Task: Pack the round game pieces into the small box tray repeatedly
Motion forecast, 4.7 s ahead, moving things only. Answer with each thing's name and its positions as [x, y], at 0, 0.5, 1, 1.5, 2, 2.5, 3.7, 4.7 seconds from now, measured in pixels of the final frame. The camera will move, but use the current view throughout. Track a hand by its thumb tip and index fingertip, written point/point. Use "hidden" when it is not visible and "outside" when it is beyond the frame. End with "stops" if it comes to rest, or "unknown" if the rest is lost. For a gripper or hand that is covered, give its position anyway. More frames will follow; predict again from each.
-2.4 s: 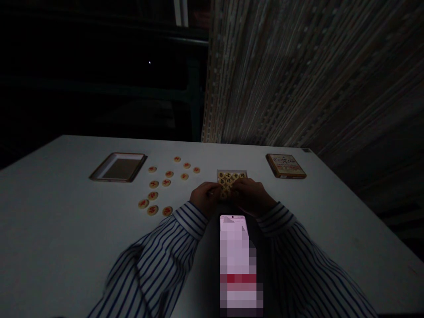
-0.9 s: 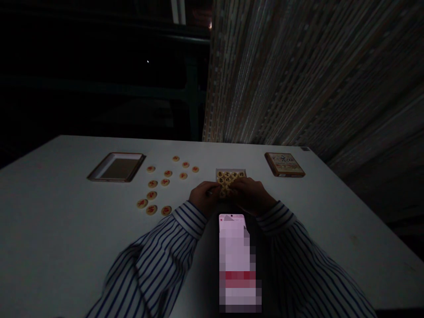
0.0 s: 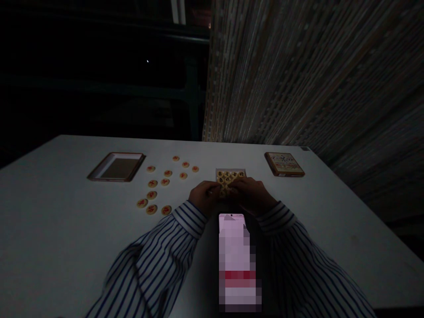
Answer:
left hand: [219, 188]/[220, 186] [221, 192]/[222, 186] [221, 194]/[222, 188] [221, 194]/[221, 188] [226, 202]/[226, 190] [226, 202]/[226, 190] [221, 191]/[224, 188] [218, 188]/[221, 187]
right hand: [232, 194]/[230, 187] [250, 185]/[247, 182] [251, 187]/[246, 188] [251, 188]/[244, 186] [250, 188]/[244, 187] [250, 187]/[244, 185] [257, 179]/[252, 175] [257, 179]/[252, 174]

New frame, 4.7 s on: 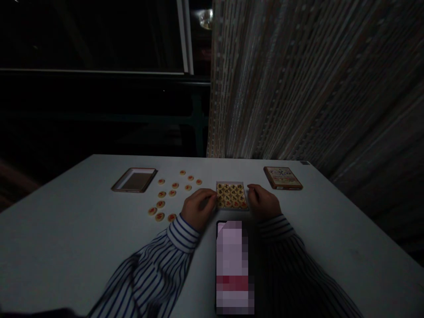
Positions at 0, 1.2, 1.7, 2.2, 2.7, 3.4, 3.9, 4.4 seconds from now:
left hand: [214, 197]/[218, 196] [162, 186]/[164, 183] [162, 190]/[167, 188] [163, 191]/[167, 190] [162, 191]/[167, 190] [165, 188]/[169, 185] [169, 189]/[172, 184] [171, 190]/[174, 185]
right hand: [252, 190]/[248, 186] [223, 184]/[222, 180] [180, 190]/[182, 187] [169, 195]/[174, 190] [168, 195]/[174, 192] [167, 190]/[170, 186] [170, 193]/[171, 188] [179, 193]/[178, 183]

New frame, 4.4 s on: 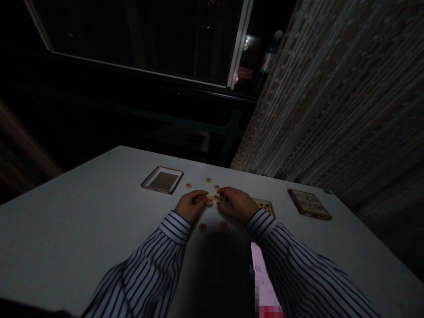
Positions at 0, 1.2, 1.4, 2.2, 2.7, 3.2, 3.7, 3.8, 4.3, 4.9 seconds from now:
round wooden game piece with red character: [210, 201] [214, 203] [215, 203] [229, 205] [240, 201] [244, 207] [245, 207] [246, 207] [247, 208] [250, 213]
left hand: [209, 199]/[209, 194] [219, 202]/[216, 197] [220, 202]/[217, 198] [237, 205]/[232, 199] [249, 202]/[243, 196] [251, 208]/[245, 204] [252, 209]/[246, 204] [252, 209]/[247, 205] [251, 211]/[247, 207] [247, 213]/[248, 212]
right hand: [218, 204]/[216, 193] [252, 199]/[248, 194] [254, 200]/[249, 195] [258, 203]/[252, 198] [262, 203]/[254, 199] [258, 206]/[249, 202] [253, 212]/[248, 207] [253, 212]/[248, 207] [253, 213]/[249, 208] [256, 216]/[254, 214]

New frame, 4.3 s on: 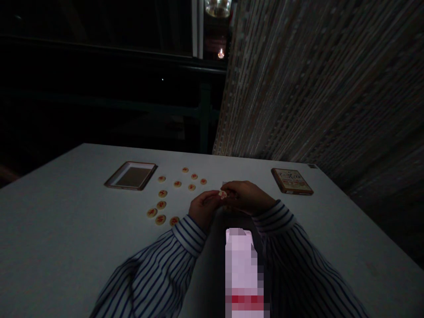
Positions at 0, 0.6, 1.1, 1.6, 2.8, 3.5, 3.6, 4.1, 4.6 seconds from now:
round wooden game piece with red character: [223, 194] [228, 198] [228, 204] [227, 205] [227, 205] [227, 204] [227, 204] hidden hidden
right hand: [224, 199]/[222, 194] [231, 201]/[230, 199] [232, 206]/[231, 204] [230, 208]/[229, 206] [231, 208]/[233, 209] [230, 208]/[231, 209] [231, 207]/[231, 206] [241, 187]/[236, 187] [245, 181]/[238, 180]

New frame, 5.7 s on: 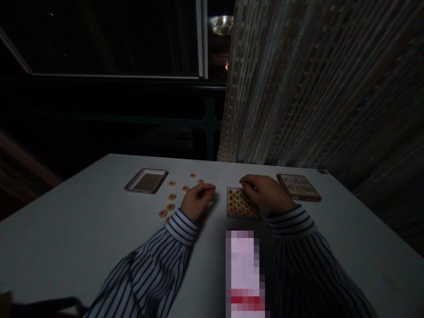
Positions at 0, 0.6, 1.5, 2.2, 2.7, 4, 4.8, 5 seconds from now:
round wooden game piece with red character: [185, 188] [184, 188] [184, 187] [185, 187] [185, 184] [209, 174] [219, 180] [220, 182]
left hand: [214, 190]/[215, 187] [182, 165]/[183, 165] [184, 189]/[187, 187] [185, 189]/[186, 191] [188, 187]/[187, 188] [214, 177]/[212, 171] [221, 179]/[221, 177] [221, 179]/[222, 178]
right hand: [245, 184]/[239, 183] [236, 181]/[231, 179] [219, 183]/[216, 180] [221, 182]/[218, 179] [223, 182]/[219, 178] [231, 177]/[227, 173] [231, 182]/[227, 177] [231, 183]/[226, 179]

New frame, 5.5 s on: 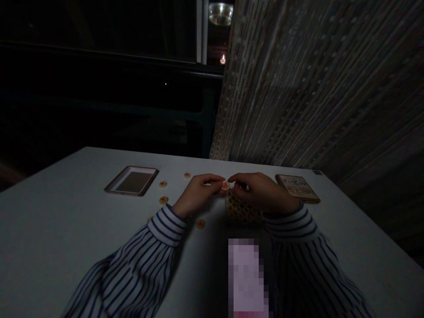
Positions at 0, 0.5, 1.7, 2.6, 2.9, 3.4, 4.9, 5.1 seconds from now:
round wooden game piece with red character: [225, 185] [229, 186] [231, 192] [232, 200] [232, 202] [231, 205] stops
left hand: [226, 184]/[228, 181] [229, 186]/[230, 184] [229, 192]/[229, 188] [225, 217]/[225, 217] [226, 219]/[224, 219] stops
right hand: [236, 188]/[228, 182] [235, 189]/[228, 184] [232, 198]/[232, 192] [238, 201]/[237, 200] [237, 206]/[236, 203] [236, 207]/[234, 203] [235, 209]/[233, 207] [235, 209]/[233, 208]

